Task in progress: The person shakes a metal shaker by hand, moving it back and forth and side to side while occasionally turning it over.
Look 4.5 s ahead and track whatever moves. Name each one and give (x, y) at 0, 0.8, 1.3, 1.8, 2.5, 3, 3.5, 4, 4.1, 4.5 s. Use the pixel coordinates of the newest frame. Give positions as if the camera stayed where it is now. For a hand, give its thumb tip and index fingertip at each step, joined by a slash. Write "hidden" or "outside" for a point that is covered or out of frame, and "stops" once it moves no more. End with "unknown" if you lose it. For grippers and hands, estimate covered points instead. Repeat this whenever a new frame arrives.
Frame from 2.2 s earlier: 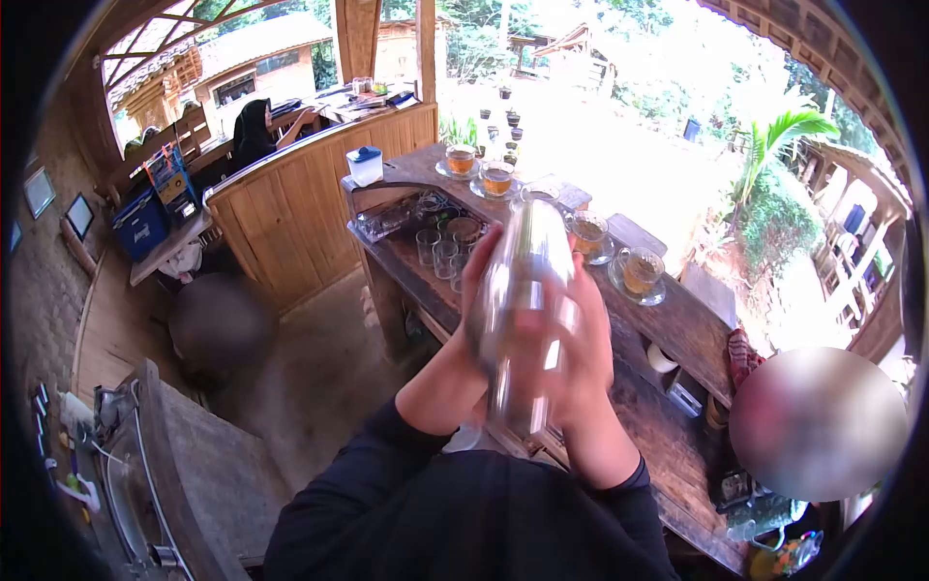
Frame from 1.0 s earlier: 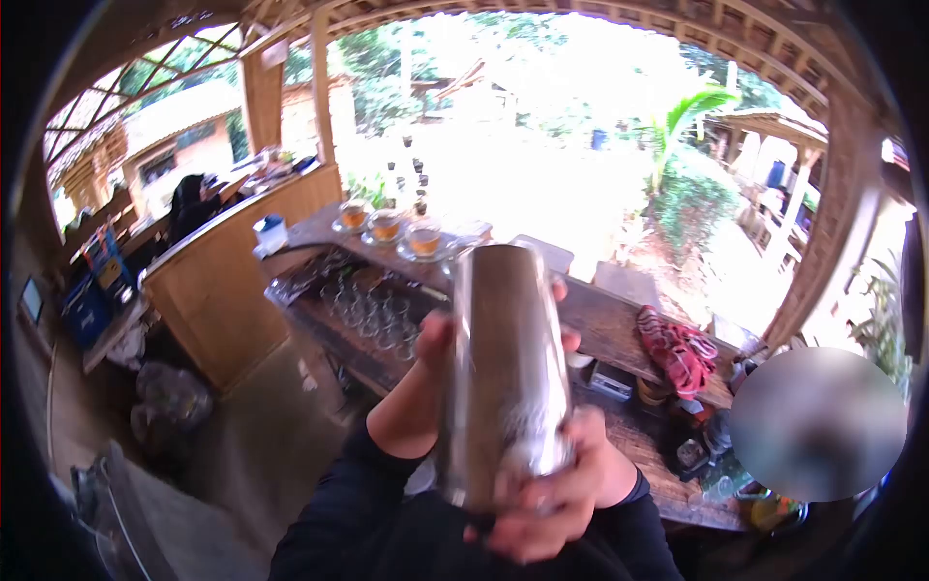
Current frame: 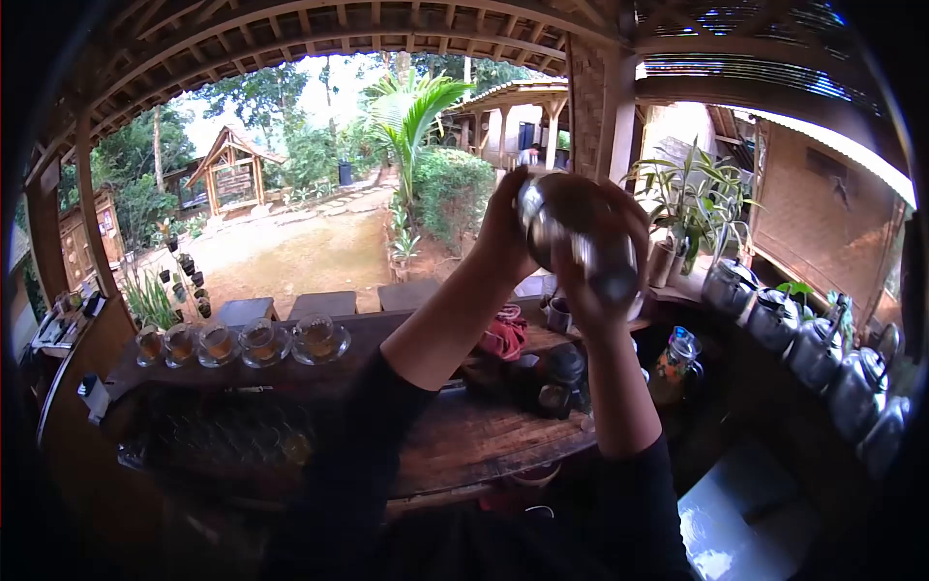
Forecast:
stainless steel cocktail shaker: (576, 232) (480, 269) (466, 234) (504, 266) (493, 272) (524, 234) (541, 261) (512, 310) (518, 335) (533, 323)
left hand: (518, 161)/(570, 164) (426, 165)/(491, 165) (434, 189)/(479, 190) (459, 213)/(499, 214) (443, 201)/(498, 201) (481, 199)/(531, 195) (469, 199)/(532, 198) (451, 231)/(529, 219) (430, 228)/(543, 212) (495, 214)/(549, 213)
right hand: (566, 236)/(608, 201) (464, 301)/(488, 258) (430, 252)/(456, 210) (459, 286)/(497, 231) (494, 297)/(498, 241) (488, 260)/(524, 216) (511, 273)/(578, 218) (495, 365)/(504, 326) (502, 394)/(501, 367) (505, 349)/(536, 298)

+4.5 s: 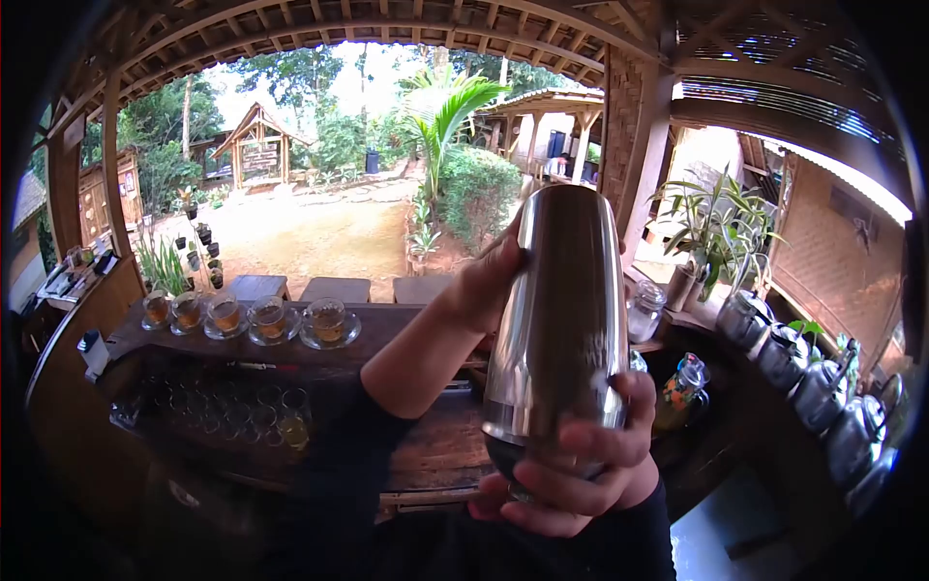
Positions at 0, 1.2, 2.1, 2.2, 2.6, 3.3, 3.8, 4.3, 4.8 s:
stainless steel cocktail shaker: (559, 337) (552, 321) (567, 299) (597, 266) (682, 310) (695, 401) (475, 371) (195, 373) (87, 390)
left hand: (531, 218)/(585, 224) (521, 203)/(571, 218) (519, 188)/(585, 192) (558, 211)/(597, 216) (639, 223)/(687, 240) (686, 269)/(737, 300) (488, 236)/(560, 258) (176, 319)/(228, 288) (65, 379)/(80, 341)
right hand: (527, 360)/(568, 312) (512, 354)/(528, 325) (597, 341)/(607, 317) (613, 275)/(619, 252) (658, 360)/(683, 340) (614, 453)/(670, 426) (381, 456)/(379, 436) (189, 453)/(163, 443) (101, 460)/(84, 445)

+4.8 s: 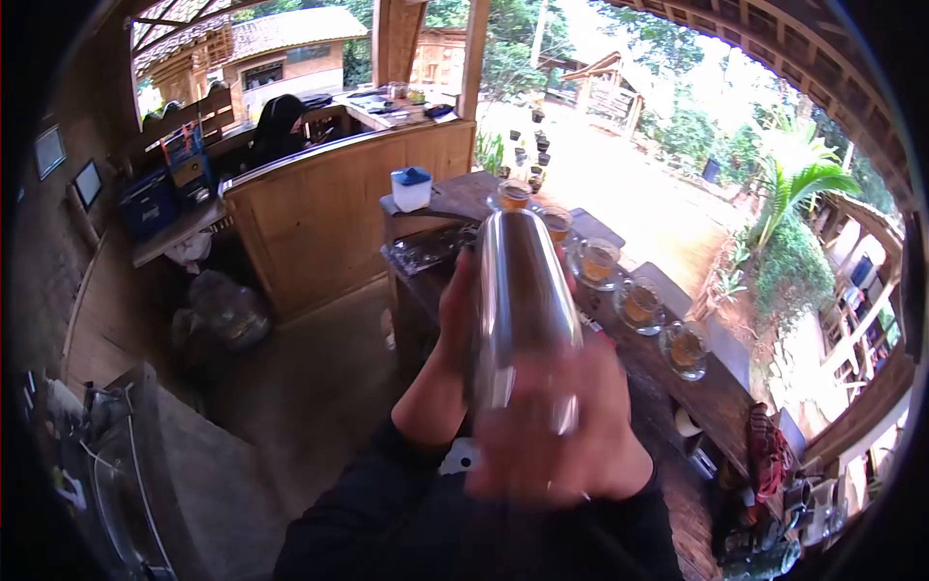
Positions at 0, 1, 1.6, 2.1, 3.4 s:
stainless steel cocktail shaker: (525, 331) (399, 273) (374, 293) (382, 290) (751, 478)
left hand: (446, 260)/(531, 246) (390, 242)/(428, 243) (352, 219)/(439, 213) (344, 238)/(427, 211) (725, 366)/(792, 380)
right hand: (486, 431)/(491, 423) (349, 280)/(347, 256) (343, 304)/(336, 285) (343, 349)/(336, 339) (717, 525)/(750, 523)

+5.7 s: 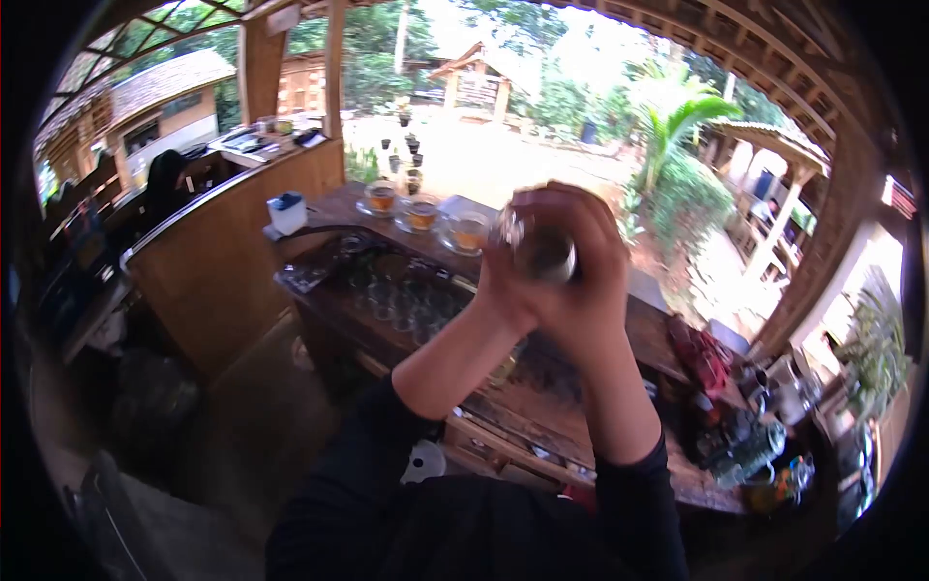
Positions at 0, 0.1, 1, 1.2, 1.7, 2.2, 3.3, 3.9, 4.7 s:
stainless steel cocktail shaker: (533, 244) (472, 297) (275, 316) (300, 275) (315, 292) (290, 308) (540, 289) (736, 365) (862, 405)
left hand: (492, 213)/(554, 210) (431, 206)/(517, 194) (240, 262)/(301, 226) (271, 268)/(311, 248) (292, 256)/(325, 244) (257, 259)/(314, 238) (509, 255)/(552, 254) (705, 300)/(745, 319) (863, 328)/(876, 345)
right hand: (490, 293)/(512, 249) (445, 309)/(447, 272) (261, 361)/(252, 342) (269, 310)/(273, 277) (274, 299)/(286, 273) (260, 365)/(250, 343) (531, 308)/(555, 281) (722, 392)/(757, 374) (864, 407)/(881, 406)

